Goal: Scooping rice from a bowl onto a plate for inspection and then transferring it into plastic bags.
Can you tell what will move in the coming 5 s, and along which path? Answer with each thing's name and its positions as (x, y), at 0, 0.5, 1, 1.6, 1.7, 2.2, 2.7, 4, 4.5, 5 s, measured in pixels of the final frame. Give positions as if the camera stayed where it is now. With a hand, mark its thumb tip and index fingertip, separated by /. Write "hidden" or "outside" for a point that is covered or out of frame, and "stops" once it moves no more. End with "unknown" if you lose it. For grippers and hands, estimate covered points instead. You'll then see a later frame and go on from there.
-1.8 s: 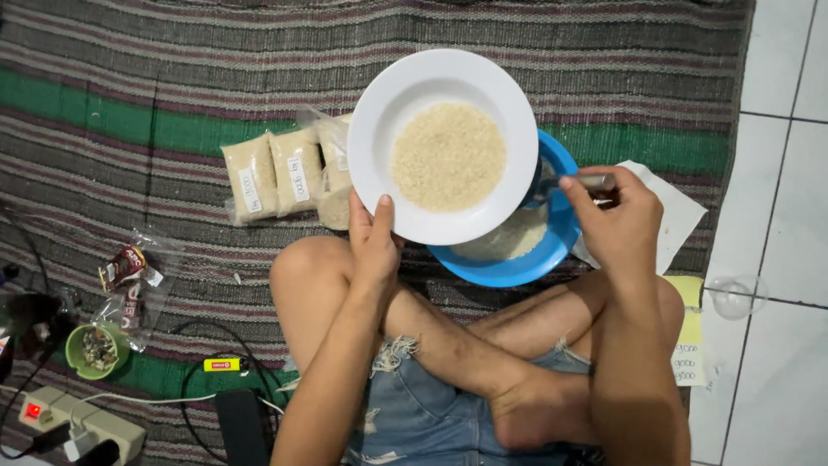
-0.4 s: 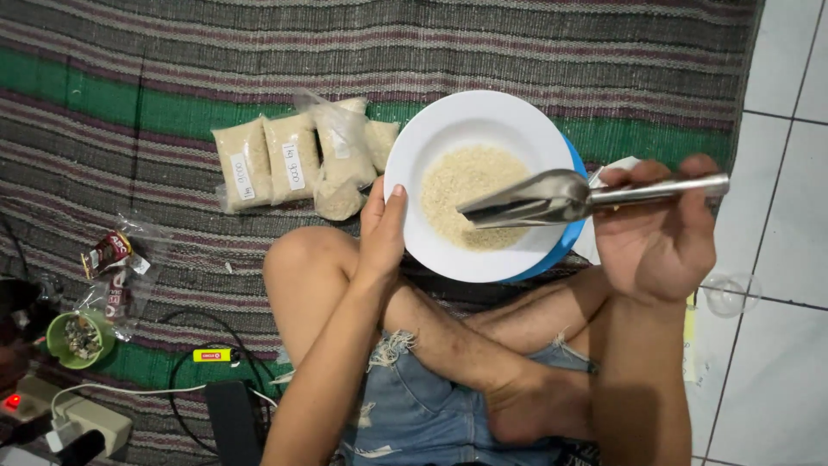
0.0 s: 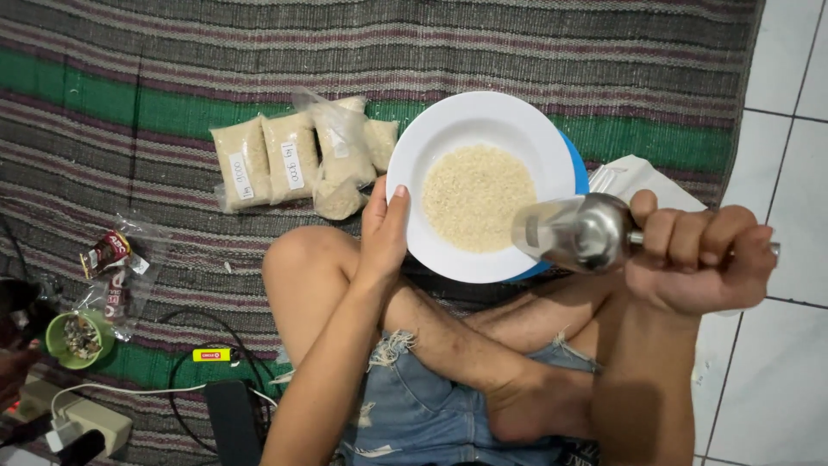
white plate: (481, 186) (497, 205) (491, 193) (452, 133) (443, 123) (464, 112) (462, 108) (459, 76) (464, 81) (473, 77)
metal scoop: (602, 234) (548, 216) (607, 199) (648, 189) (637, 202) (524, 210) (513, 207) (503, 193) stops
left hand: (400, 192)/(408, 174) (418, 201)/(428, 184) (410, 196)/(420, 177) (372, 182)/(379, 157) (360, 176)/(368, 155) (371, 156)/(378, 136) (368, 161)/(376, 141) (363, 144)/(375, 118) (382, 130)/(391, 112) (401, 126)/(398, 118)
right hand: (769, 233)/(714, 264) (670, 240)/(646, 263) (776, 222)/(743, 211) (823, 199)/(756, 182) (807, 195)/(736, 192) (631, 150)/(594, 168) (623, 156)/(585, 171) (613, 164)/(576, 175) (616, 164)/(577, 174) (626, 165)/(584, 174)

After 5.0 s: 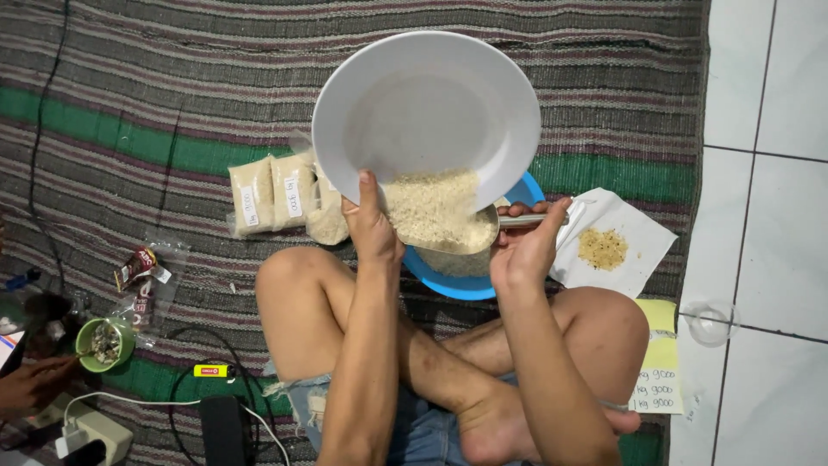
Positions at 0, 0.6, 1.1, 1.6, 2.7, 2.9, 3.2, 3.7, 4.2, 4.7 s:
white plate: (426, 128) (431, 124) (430, 115) (421, 101) (445, 101) (415, 94) (385, 105) (445, 205) (452, 221) (460, 224)
metal scoop: (470, 229) (472, 228) (474, 227) (474, 222) (478, 224) (478, 219) (498, 218) (551, 226) (533, 221) (529, 216)
left hand: (366, 168)/(365, 162) (363, 166)/(364, 155) (361, 165)/(362, 153) (352, 165)/(365, 148) (367, 171)/(380, 141) (343, 171)/(362, 139) (327, 178)/(345, 145) (371, 230)/(387, 230) (387, 226)/(376, 220) (337, 200)/(319, 194)
right hand: (576, 202)/(541, 211) (580, 202)/(544, 211) (578, 203)/(544, 211) (572, 201)/(543, 210) (571, 202)/(543, 207) (568, 201)/(539, 208) (598, 202)/(566, 210) (662, 205)/(628, 208) (635, 192)/(603, 199) (629, 188)/(599, 197)

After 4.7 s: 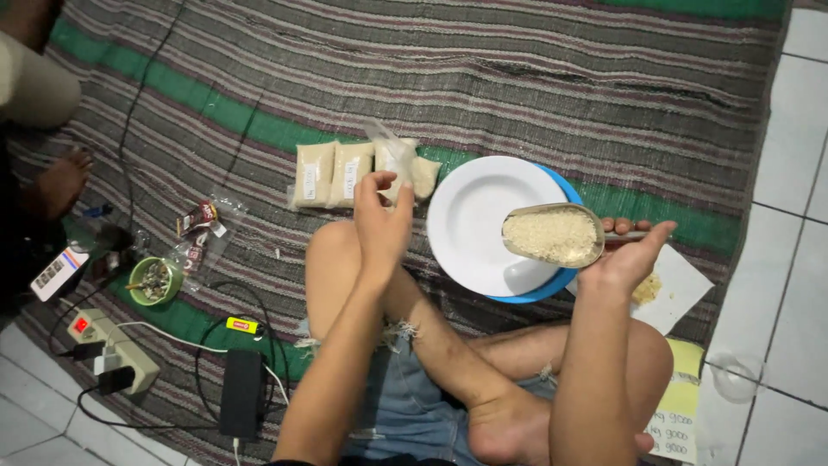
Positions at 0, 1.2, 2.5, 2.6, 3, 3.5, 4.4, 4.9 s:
metal scoop: (573, 236) (579, 234) (636, 252) (636, 251) (630, 253) (619, 246) (570, 228) (679, 229)
small partly filled clear bag of rice: (387, 197) (378, 189) (504, 234) (503, 233) (503, 219) (503, 216) (518, 232) (496, 211)
left hand: (409, 183)/(394, 175) (337, 186)/(344, 158) (545, 247)/(558, 195) (544, 252)/(560, 194) (535, 247)/(562, 199) (531, 235)/(546, 191) (513, 249)/(521, 185) (493, 225)/(486, 169)
right hand: (674, 225)/(644, 229) (684, 226)/(650, 229) (787, 267)/(738, 259) (789, 266)/(740, 257) (783, 264)/(737, 253) (760, 252)/(727, 241) (605, 248)/(653, 227) (782, 264)/(769, 240)

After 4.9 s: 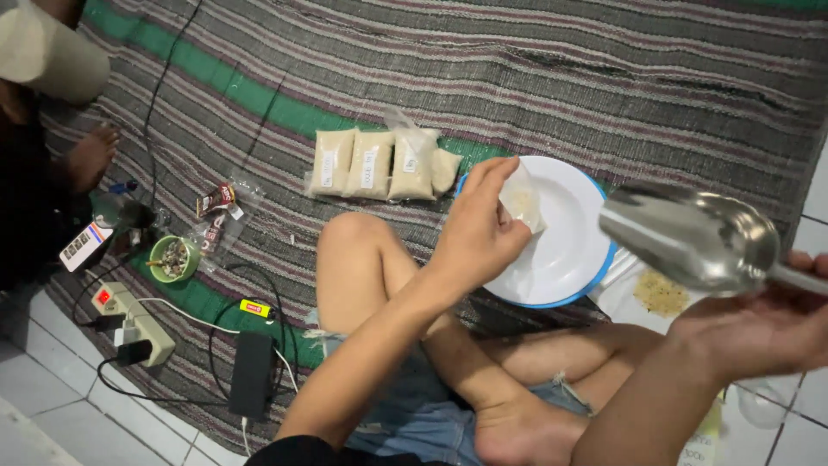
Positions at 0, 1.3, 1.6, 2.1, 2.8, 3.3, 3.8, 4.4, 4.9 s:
white plate: (538, 230) (538, 230) (538, 230) (538, 230) (508, 202) (478, 147) (467, 142) (464, 141) (460, 142)
metal scoop: (724, 246) (645, 226) (640, 228) (653, 240) (710, 246) (623, 220) (567, 232) (557, 235) (574, 243)
small partly filled clear bag of rice: (521, 211) (397, 196) (390, 200) (396, 203) stops
left hand: (516, 226)/(514, 166) (361, 185)/(368, 167) (362, 181)/(361, 162) (467, 232)/(450, 210) (452, 222)/(448, 198) (432, 208)/(413, 187) (425, 206)/(398, 177) (422, 205)/(396, 179) (422, 203)/(404, 178)
right hand: outside (769, 242)/(765, 233) (760, 240)/(754, 235) (774, 254)/(786, 243) outside/(822, 272) (654, 220)/(681, 207) (620, 216)/(638, 209) (629, 220)/(633, 217) (667, 223)/(662, 221)

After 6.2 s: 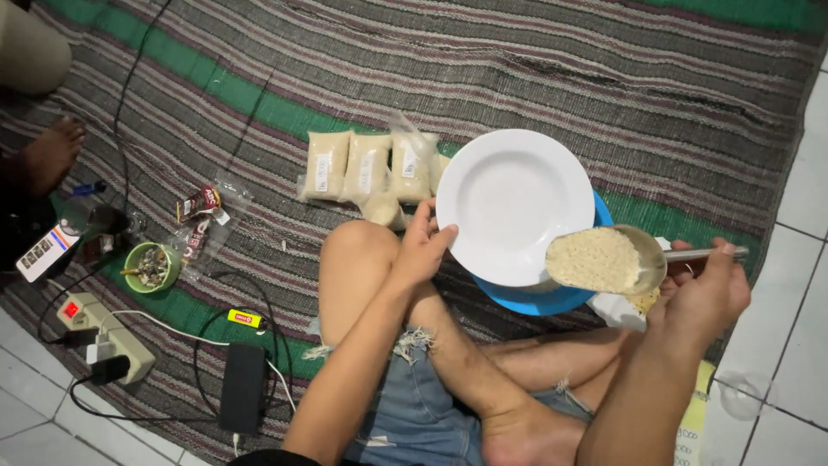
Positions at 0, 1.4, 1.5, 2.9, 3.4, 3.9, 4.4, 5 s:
white plate: (515, 207) (502, 178) (497, 172) (553, 210) (541, 208) (531, 206) (517, 218) (535, 216)
metal scoop: (627, 259) (669, 249) (627, 241) hidden hidden (617, 239) stops
left hand: (451, 231)/(445, 202) (439, 218)/(429, 188) (434, 214)/(427, 186) (405, 197)/(450, 194) (387, 197)/(413, 172) (431, 212)/(455, 200) (434, 210)/(443, 193) (438, 213)/(460, 200)
right hand: (734, 250)/(720, 240) (779, 281)/(821, 277) (710, 242)/(740, 239) (638, 234)/(614, 216) (625, 227)/(600, 212) (616, 223)/(592, 214) (593, 223)/(589, 213) (626, 225)/(603, 213)

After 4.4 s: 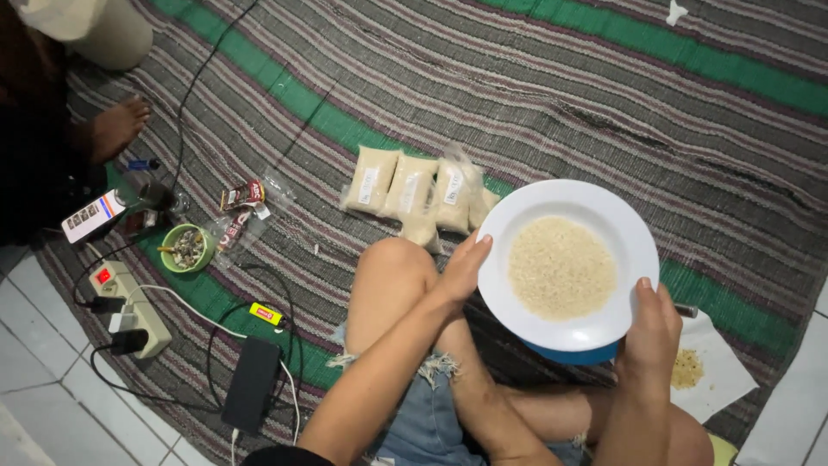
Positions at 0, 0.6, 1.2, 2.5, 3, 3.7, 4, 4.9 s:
white plate: (568, 265) (586, 267) (573, 250) (563, 266) (561, 267) (581, 290) (579, 284) (578, 227)
metal scoop: (681, 309) (681, 309) (681, 309) (681, 309) (681, 309) (681, 309) (681, 309) (648, 290)
left hand: (486, 242)/(496, 227) (492, 245)/(513, 238) (489, 269)/(507, 252) (482, 252)/(497, 246) (482, 254)/(499, 238) (521, 264)/(526, 264) (516, 261)/(524, 260) (500, 244)/(499, 213)
right hand: (647, 285)/(640, 275) (679, 293)/(652, 278) (640, 292)/(631, 269) (716, 301)/(715, 285) (767, 329)/(775, 323) (557, 306)/(550, 281) (645, 312)/(637, 287) (625, 292)/(633, 279)

